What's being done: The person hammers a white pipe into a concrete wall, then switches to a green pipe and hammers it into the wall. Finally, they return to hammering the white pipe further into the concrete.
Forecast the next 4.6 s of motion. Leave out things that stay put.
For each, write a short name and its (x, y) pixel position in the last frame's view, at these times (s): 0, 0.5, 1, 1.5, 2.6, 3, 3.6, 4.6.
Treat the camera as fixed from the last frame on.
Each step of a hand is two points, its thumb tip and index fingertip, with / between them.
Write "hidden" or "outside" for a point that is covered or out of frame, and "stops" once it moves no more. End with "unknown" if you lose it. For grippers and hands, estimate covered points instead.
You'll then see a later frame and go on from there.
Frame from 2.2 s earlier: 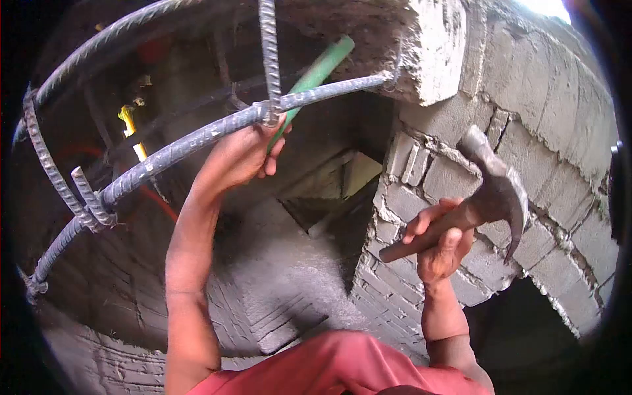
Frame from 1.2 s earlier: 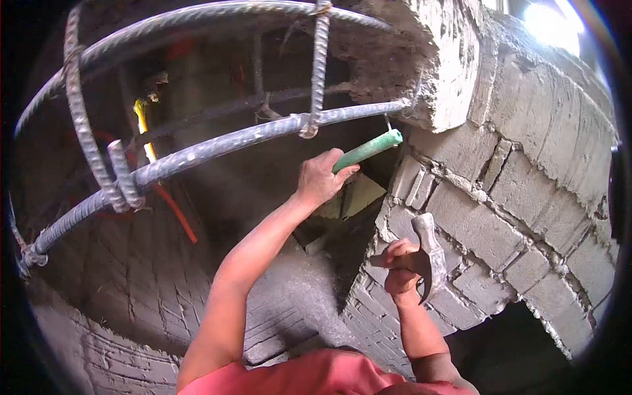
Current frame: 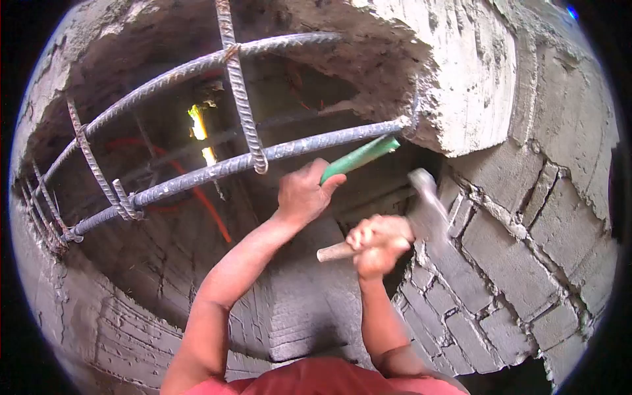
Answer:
claw hammer with wooden handle: (403, 230) (408, 253) (415, 275) (394, 252) (371, 206) (372, 218) (354, 201) (394, 282)
green pipe with nail tip: (354, 160) (354, 161) (351, 157) (351, 151) (348, 148) (343, 148) (344, 143) (351, 154)
left hand: (345, 176)/(325, 171) (344, 178)/(321, 176) (341, 173)/(318, 171) (340, 165)/(322, 159) (337, 162)/(324, 156) (335, 162)/(329, 135) (333, 155)/(323, 142) (350, 162)/(339, 156)
right hand: (411, 245)/(373, 226) (412, 275)/(386, 239) (420, 300)/(405, 255) (402, 272)/(375, 234) (389, 218)/(354, 205) (395, 223)/(361, 203) (370, 201)/(340, 198) (400, 273)/(381, 280)

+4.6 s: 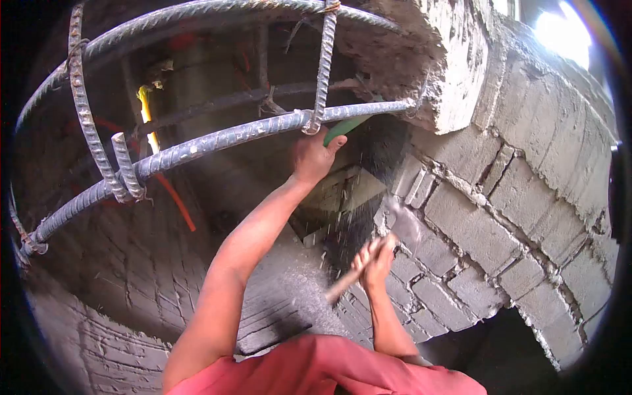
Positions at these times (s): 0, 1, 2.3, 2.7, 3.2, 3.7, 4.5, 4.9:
claw hammer with wooden handle: (385, 247) (381, 301) (498, 108) (468, 98) (468, 103) (471, 271) (420, 265) (434, 259)
green pipe with nail tip: (343, 128) (360, 170) (411, 111) (409, 107) (409, 108) (375, 179) (371, 149) (373, 149)
left hand: (345, 136)/(328, 130) (356, 185)/(344, 178) (426, 138)/(432, 153) (433, 132)/(440, 146) (432, 132)/(439, 145) (370, 196)/(358, 187) (368, 173)/(350, 171) (369, 171)/(352, 170)
right hand: (390, 238)/(372, 246) (375, 300)/(372, 315) (500, 142)/(485, 133) (474, 122)/(470, 128) (472, 131)/(468, 134) (446, 283)/(443, 262) (406, 276)/(395, 262) (416, 263)/(412, 250)

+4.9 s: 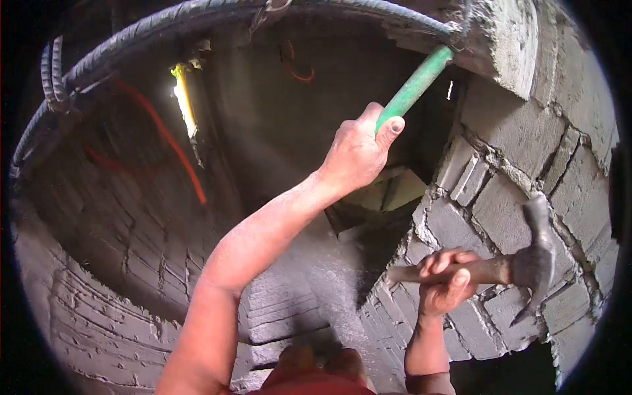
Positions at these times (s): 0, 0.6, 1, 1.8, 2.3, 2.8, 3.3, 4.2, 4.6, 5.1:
claw hammer with wooden handle: (489, 271) (449, 227) (453, 240) (425, 164) (466, 231) (475, 182) (445, 125) (428, 114) (427, 144) (458, 315)
green pipe with nail tip: (410, 93) (386, 97) (384, 82) (376, 77) (398, 84) (406, 85) (396, 82) (384, 75) (377, 75) (407, 78)
left hand: (404, 119)/(383, 127) (371, 121)/(356, 123) (365, 100)/(363, 109) (358, 92)/(355, 104) (388, 104)/(369, 110) (401, 108)/(382, 122) (389, 101)/(375, 116) (379, 91)/(369, 107) (369, 92)/(354, 92) (417, 106)/(400, 118)
right hand: (463, 273)/(458, 253) (437, 247)/(423, 211) (434, 252)/(423, 213) (400, 174)/(390, 170) (444, 257)/(429, 206) (476, 203)/(440, 166) (437, 127)/(418, 137) (431, 112)/(409, 135) (426, 148)/(413, 171) (451, 328)/(441, 303)

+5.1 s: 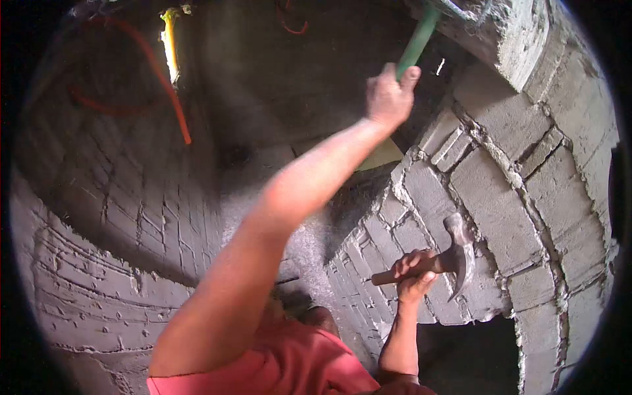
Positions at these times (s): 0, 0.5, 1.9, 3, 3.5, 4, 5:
claw hammer with wooden handle: (438, 264) (448, 213) (423, 98) (448, 159) (411, 156) (377, 281) (461, 289)
green pipe with nail tip: (416, 45) (414, 69) (392, 41) (389, 47) (341, 69) (395, 248) outside
left hand: (422, 70)/(402, 78) (401, 87)/(380, 82) (383, 55)/(365, 65) (378, 56)/(363, 50) (344, 78)/(343, 102) (374, 257)/(368, 236) (401, 9)/outside
right hand: (433, 275)/(422, 252) (437, 229)/(425, 199) (409, 98)/(396, 107) (433, 171)/(414, 145) (407, 157)/(386, 165) (368, 292)/(376, 291) (456, 305)/(449, 317)

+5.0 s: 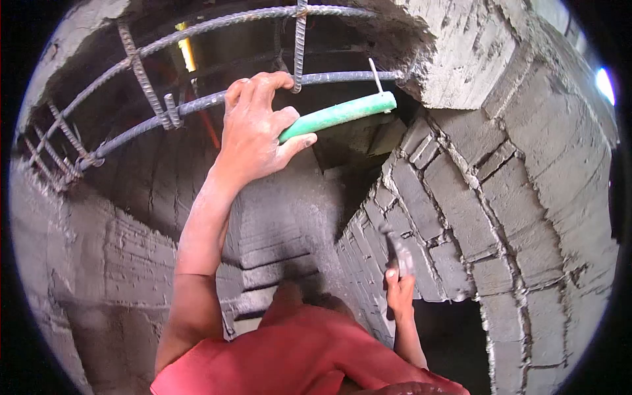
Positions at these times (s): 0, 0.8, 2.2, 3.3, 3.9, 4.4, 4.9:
claw hammer with wooden handle: (397, 259) (451, 244) (442, 95) (435, 83) (444, 89) (401, 87) (412, 270)
green pipe with nail tip: (334, 117) (388, 149) (400, 77) (413, 76) (407, 80) (407, 91) (339, 207)
left hand: (306, 139)/(291, 122) (375, 166)/(369, 162) (400, 95)/(411, 124) (420, 101)/(438, 124) (407, 98)/(427, 121) (408, 99)/(424, 118) (336, 213)/(337, 229)
right hand: (389, 268)/(390, 278) (421, 269)/(416, 251) (432, 110)/(430, 127) (424, 114)/(424, 115) (429, 115)/(429, 123) (403, 102)/(410, 107) (391, 270)/(395, 271)

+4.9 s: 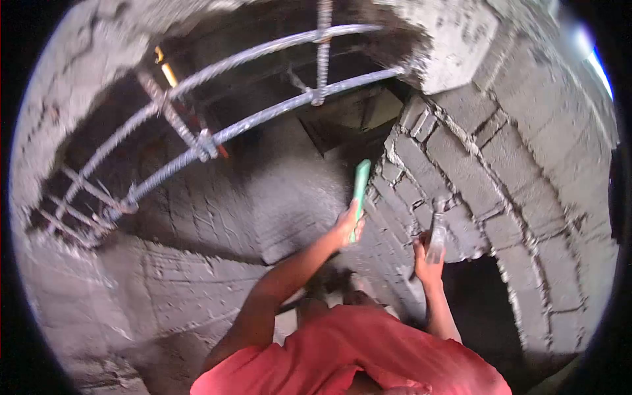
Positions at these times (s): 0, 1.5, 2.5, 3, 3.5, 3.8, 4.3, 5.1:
claw hammer with wooden handle: (434, 237) (394, 392) (476, 288) (439, 232) (459, 195) (503, 198) (500, 185) (430, 91)
white pipe: hidden (388, 385) (443, 286) (399, 240) (415, 192) (405, 95) (406, 78) (401, 81)
left hand: (358, 198)/(361, 212) (374, 272)/(370, 272) (444, 301)/(448, 286) (386, 257)/(381, 259) (399, 221)/(396, 226) (409, 125)/(413, 131) (420, 101)/(431, 114) (416, 98)/(430, 111)
right hand: (417, 240)/(420, 241) (389, 394)/outside (470, 274)/(474, 275) (428, 228)/(426, 219) (446, 185)/(447, 176) (489, 204)/(485, 170) (467, 207)/(465, 157) (432, 109)/(436, 104)

